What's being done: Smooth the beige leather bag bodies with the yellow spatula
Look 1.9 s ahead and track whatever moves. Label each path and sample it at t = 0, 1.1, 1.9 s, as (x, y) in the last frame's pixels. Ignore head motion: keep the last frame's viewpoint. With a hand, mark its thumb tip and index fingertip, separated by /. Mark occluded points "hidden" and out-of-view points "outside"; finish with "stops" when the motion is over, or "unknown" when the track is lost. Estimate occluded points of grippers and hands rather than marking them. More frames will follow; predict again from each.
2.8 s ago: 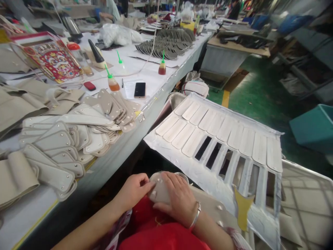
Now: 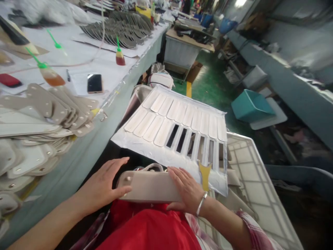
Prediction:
beige leather bag with studded base: (153, 187) (163, 192) (158, 193)
left hand: (132, 187)/(132, 161) (137, 221)/(148, 192) (133, 218)/(138, 195)
right hand: (167, 211)/(166, 171) (187, 216)/(179, 195) (182, 213)/(176, 194)

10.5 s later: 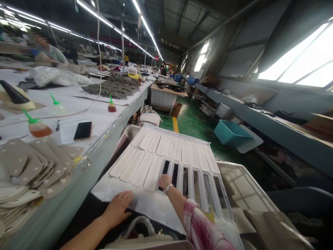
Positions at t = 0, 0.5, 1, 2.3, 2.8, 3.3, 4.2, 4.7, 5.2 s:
beige leather bag body with handle: (148, 244) (148, 244) (148, 244) (148, 244) (148, 244) outside (139, 248) (141, 245) (136, 245)
white oblong base panel: (153, 174) (157, 172) (161, 169) (178, 242) outside outside outside outside outside
left hand: (127, 212)/(134, 195) (133, 202)/(144, 195) (135, 203)/(146, 196) outside outside/(119, 216) outside outside/(94, 249) outside outside

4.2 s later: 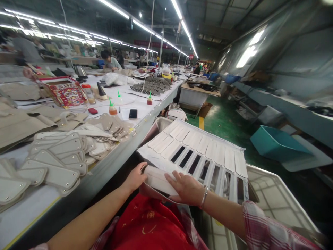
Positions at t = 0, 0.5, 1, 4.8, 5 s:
beige leather bag body with handle: (161, 192) (167, 186) (168, 185) (171, 187) (170, 187)
white oblong base panel: (162, 181) (163, 181) (169, 183) stops
left hand: (144, 176)/(147, 163) (160, 200)/(162, 190) (167, 203)/(184, 189) (146, 172)/(141, 179) (145, 172)/(140, 178)
right hand: (171, 199)/(165, 175) (169, 195)/(163, 174) (195, 180)/(195, 186) (200, 182)/(201, 193) (199, 191)/(205, 203)

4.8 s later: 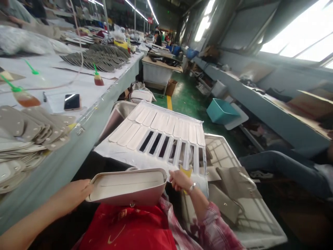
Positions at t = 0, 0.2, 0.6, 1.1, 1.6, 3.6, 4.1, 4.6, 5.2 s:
beige leather bag body with handle: (129, 193) (128, 194) (126, 190) (131, 187) (134, 186) (127, 189) (128, 189) (130, 185) (134, 186)
left hand: (94, 184)/(89, 195) (94, 185)/(86, 196) (94, 182)/(88, 193) (89, 175)/(89, 191) (94, 181)/(87, 192) (97, 187)/(89, 197) (97, 188)/(89, 198) (90, 174)/(89, 193) (94, 186)/(88, 191)
right hand: (164, 170)/(167, 179) (163, 181)/(170, 192) (162, 180)/(165, 191) (164, 182)/(163, 187) (167, 183)/(163, 185) (163, 180)/(170, 185) (164, 177)/(167, 185) stops

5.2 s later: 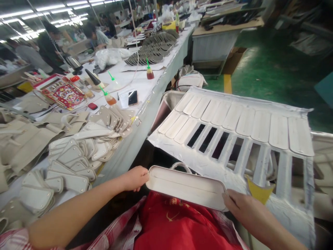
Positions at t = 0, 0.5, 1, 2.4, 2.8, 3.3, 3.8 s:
beige leather bag body with handle: (186, 192) (187, 191) (189, 191) (174, 190) (183, 196) (182, 187) (181, 188)
white oblong base panel: (186, 187) (187, 187) (190, 187) (173, 186) (183, 190) (183, 185) (181, 186)
left hand: (150, 178)/(145, 182) (152, 174)/(145, 180) (155, 174)/(148, 179) (214, 224)/(218, 200) (161, 173)/(162, 169) (153, 173)/(149, 175) (156, 174)/(152, 174)
right hand: (224, 194)/(230, 206) (224, 194)/(228, 205) (223, 193)/(227, 203) (220, 192)/(229, 205) (219, 196)/(231, 209) (215, 189)/(229, 209) (222, 191)/(230, 204)

